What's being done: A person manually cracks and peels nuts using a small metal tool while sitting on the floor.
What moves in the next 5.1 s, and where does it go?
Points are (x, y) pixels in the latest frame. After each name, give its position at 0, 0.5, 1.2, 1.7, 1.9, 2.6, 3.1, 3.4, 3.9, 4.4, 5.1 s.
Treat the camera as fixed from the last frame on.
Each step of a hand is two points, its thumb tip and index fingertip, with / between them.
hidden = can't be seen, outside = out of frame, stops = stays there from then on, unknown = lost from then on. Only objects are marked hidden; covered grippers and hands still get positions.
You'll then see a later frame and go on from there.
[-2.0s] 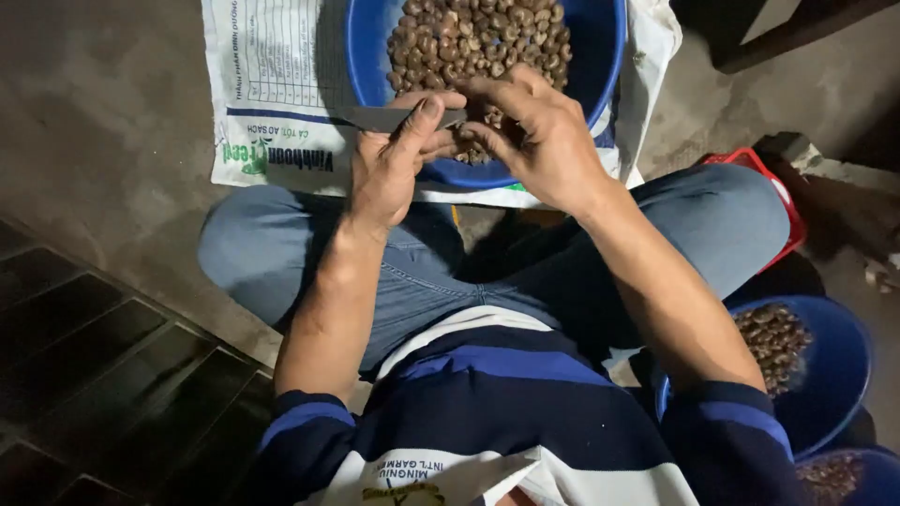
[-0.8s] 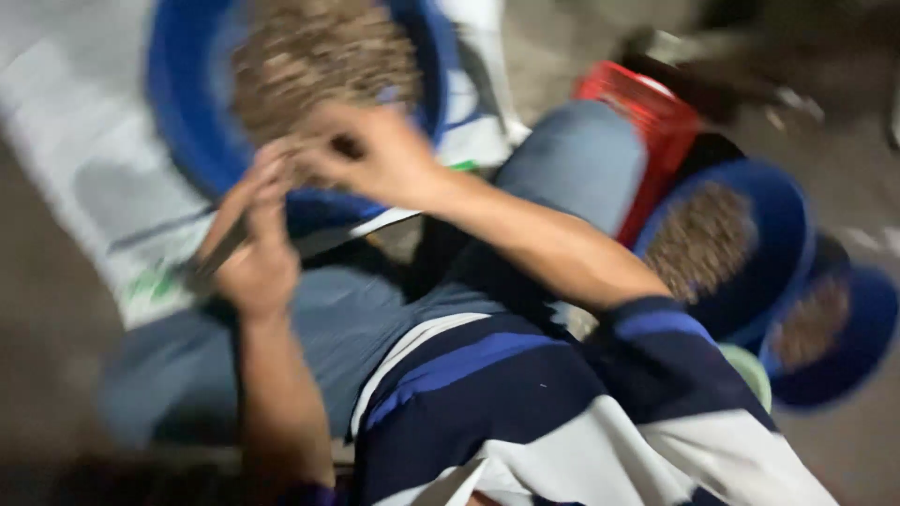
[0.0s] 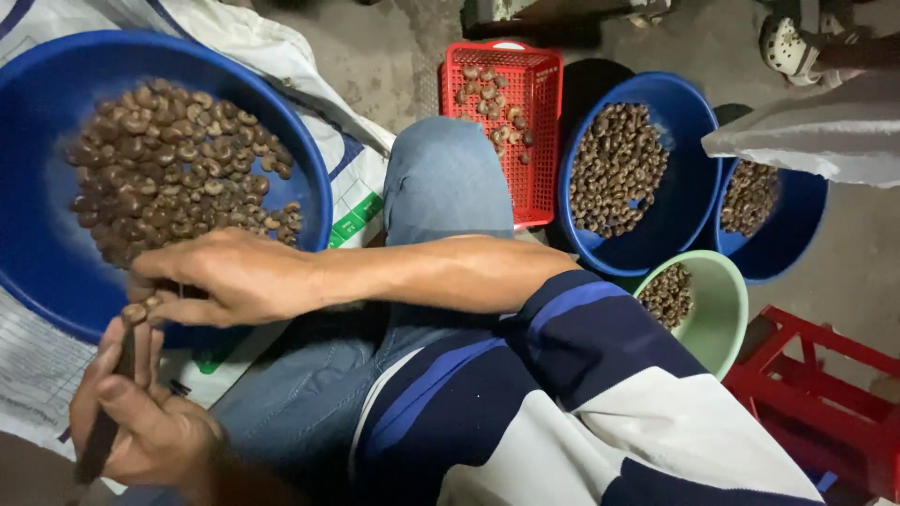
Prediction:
small metal knife: (110, 408) (125, 413) (28, 476) (36, 439) (21, 473) outside outside (17, 475) (3, 484) (59, 439) (74, 437)
brown cashew nut: hidden hidden hidden hidden hidden hidden (76, 319) (53, 372) (64, 374) (94, 365) (94, 362)
left hand: (106, 379)/(109, 347) (125, 390)/(125, 351) (8, 464)/(16, 404) (17, 423)/(35, 374) (12, 446)/(21, 398) outside outside (36, 438)/(34, 403) (34, 443)/(11, 423) (77, 411)/(54, 389) (110, 411)/(80, 402)
right hand: (164, 314)/(152, 295) (165, 334)/(150, 316) (435, 76)/(449, 94) (482, 106)/(482, 102) unknown

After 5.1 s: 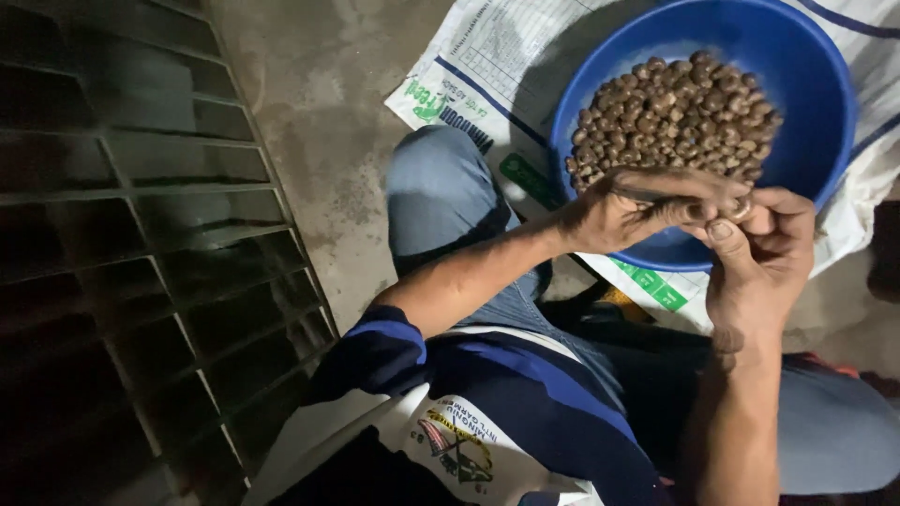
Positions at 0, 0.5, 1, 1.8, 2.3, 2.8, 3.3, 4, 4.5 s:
small metal knife: (664, 197) (673, 189) (718, 203) (761, 223) (685, 186) (695, 187) (710, 180) (726, 206) (695, 174)
brown cashew nut: (737, 207) (757, 200) (797, 205) (805, 215) (759, 193) (762, 190) (788, 192) (801, 212) (777, 202)
left hand: (697, 228)/(724, 213) (715, 210)/(741, 202) (754, 207)/(766, 193) (781, 233)/(807, 209) (711, 190)/(726, 174) (725, 193)/(743, 178) (750, 185)/(751, 179) (749, 210)/(768, 194) (745, 184)/(760, 177)
right hand: (716, 225)/(757, 201) (723, 220)/(774, 191) (773, 225)/(813, 189) (767, 233)/(784, 194) (760, 224)/(766, 188) (751, 216)/(753, 181) (776, 221)/(777, 192) (788, 235)/(779, 219) (752, 215)/(780, 212)

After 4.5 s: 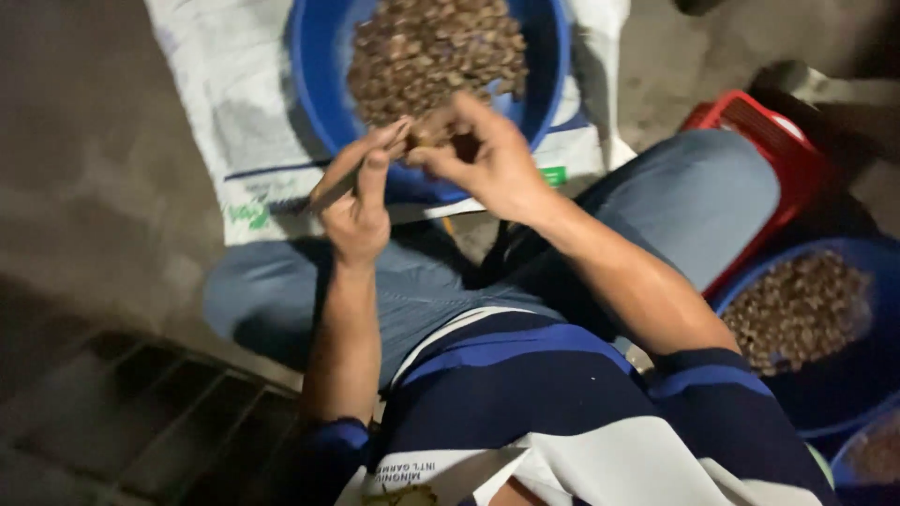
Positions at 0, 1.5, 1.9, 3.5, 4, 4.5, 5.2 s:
small metal knife: (345, 180) (339, 186) (354, 185) (307, 143) (274, 160) (298, 163) (277, 129)
brown cashew nut: (420, 138) hidden (403, 128) hidden hidden hidden hidden
left hand: (381, 153)/(391, 135) (372, 160)/(378, 148) (395, 168)/(396, 146) (316, 126)/(324, 101) (296, 142)/(298, 112) (318, 140)/(332, 119) (312, 122)/(315, 92)
right hand: (419, 160)/(429, 142) (410, 149)/(410, 122) (407, 150)/(404, 125) (720, 148)/(724, 132) unknown

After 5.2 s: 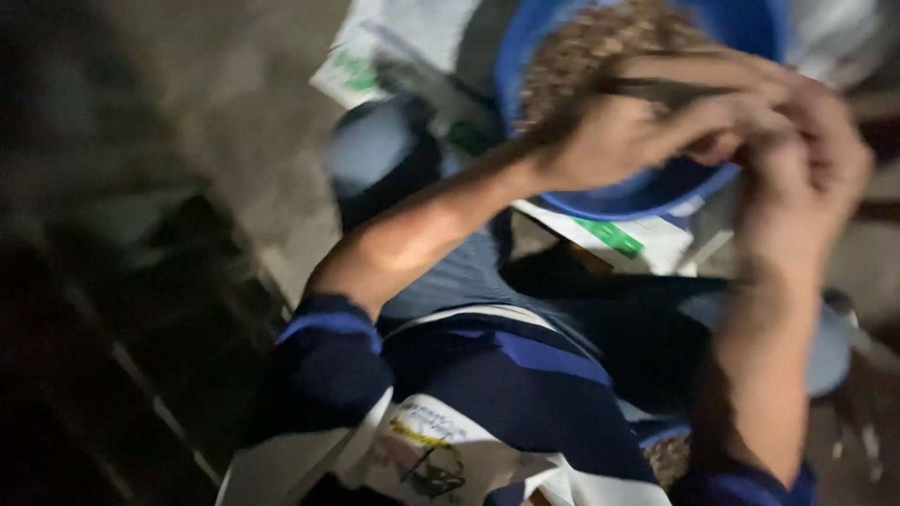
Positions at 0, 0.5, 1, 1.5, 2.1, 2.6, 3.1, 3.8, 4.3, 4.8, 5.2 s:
small metal knife: (682, 91) (681, 150) (672, 161) (666, 166) (675, 160) (669, 175) (684, 157) (664, 148) (666, 154) (671, 167) (663, 161)
brown cashew nut: hidden (790, 152) (779, 165) (772, 172) (787, 172) (786, 172) (791, 173) (779, 161) (783, 161) (780, 162) (772, 165)
left hand: (731, 119)/(773, 101) (740, 176)/(776, 154) (730, 195)/(756, 175) (725, 199)/(753, 178) (735, 186)/(762, 169) (720, 202)/(757, 185) (727, 187)/(761, 167) (719, 178)/(757, 152) (726, 182)/(763, 159) (725, 188)/(761, 169) (726, 191)/(759, 168)
right hand: (762, 127)/(764, 85) (749, 172)/(805, 116) (733, 184)/(792, 137) (725, 185)/(792, 143) (723, 189)/(795, 144) (734, 194)/(793, 142) (739, 196)/(788, 140) (740, 182)/(784, 133) (741, 183)/(787, 132) (741, 178)/(778, 133) (742, 180)/(770, 138)

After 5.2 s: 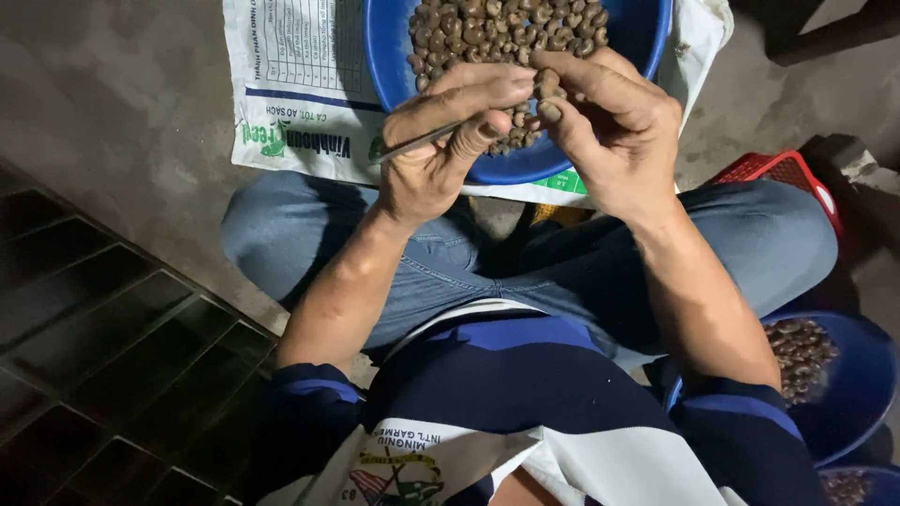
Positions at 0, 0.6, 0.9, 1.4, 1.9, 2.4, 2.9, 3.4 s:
small metal knife: (443, 132) (451, 136) (463, 140) (454, 143) (453, 141) (446, 139) (446, 126) (456, 133)
left hand: (512, 131)/(525, 97) (515, 128)/(527, 92) (524, 139)/(537, 103) (520, 137)/(533, 101) (515, 145)/(532, 116) (512, 139)/(527, 108) (500, 122)/(517, 88) (516, 132)/(533, 101)
right hand: (546, 105)/(542, 59) (547, 100)/(553, 57) (555, 93)/(569, 49) (559, 98)/(560, 43) (556, 114)/(562, 53) (556, 116)/(563, 55) (542, 115)/(555, 57) (539, 104)/(555, 56)

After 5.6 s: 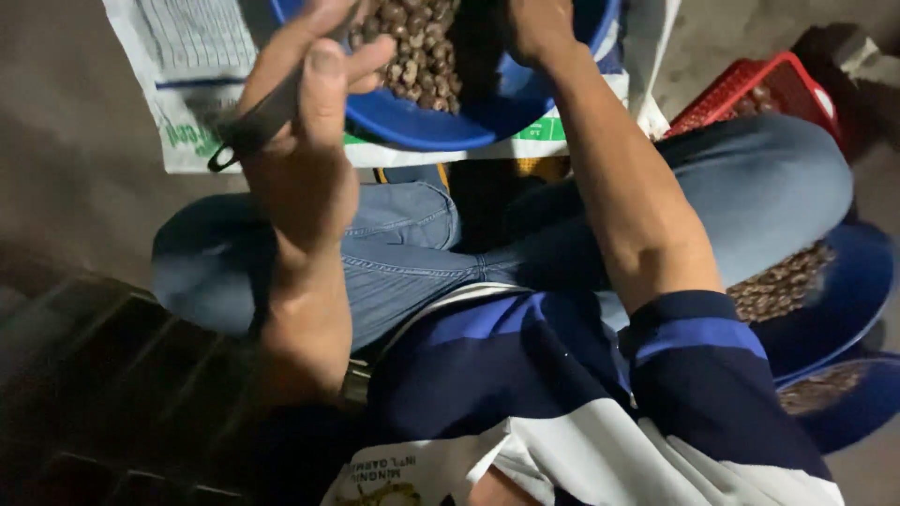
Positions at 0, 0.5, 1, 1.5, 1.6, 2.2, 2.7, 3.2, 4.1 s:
small metal knife: (278, 101) (298, 60) (436, 156) (485, 220) (491, 225) (589, 220) (596, 238) (591, 217) (573, 217)
brown cashew nut: hidden hidden outside (698, 55) (694, 53) (779, 108) (794, 125) (774, 125) (739, 130)
left hand: (323, 66)/outside (347, 40)/outside (527, 145)/(543, 94) (622, 205)/(682, 154) (610, 204)/(666, 164) (690, 234)/(749, 176) (702, 252)/(763, 186) (684, 215)/(746, 163) (667, 212)/(724, 153)
right hand: (528, 19)/outside (492, 46)/outside outside (709, 81)/outside (686, 101)/outside (743, 134)/outside (749, 149)/(787, 24) (687, 133)/(760, 57) (681, 130)/(733, 72)

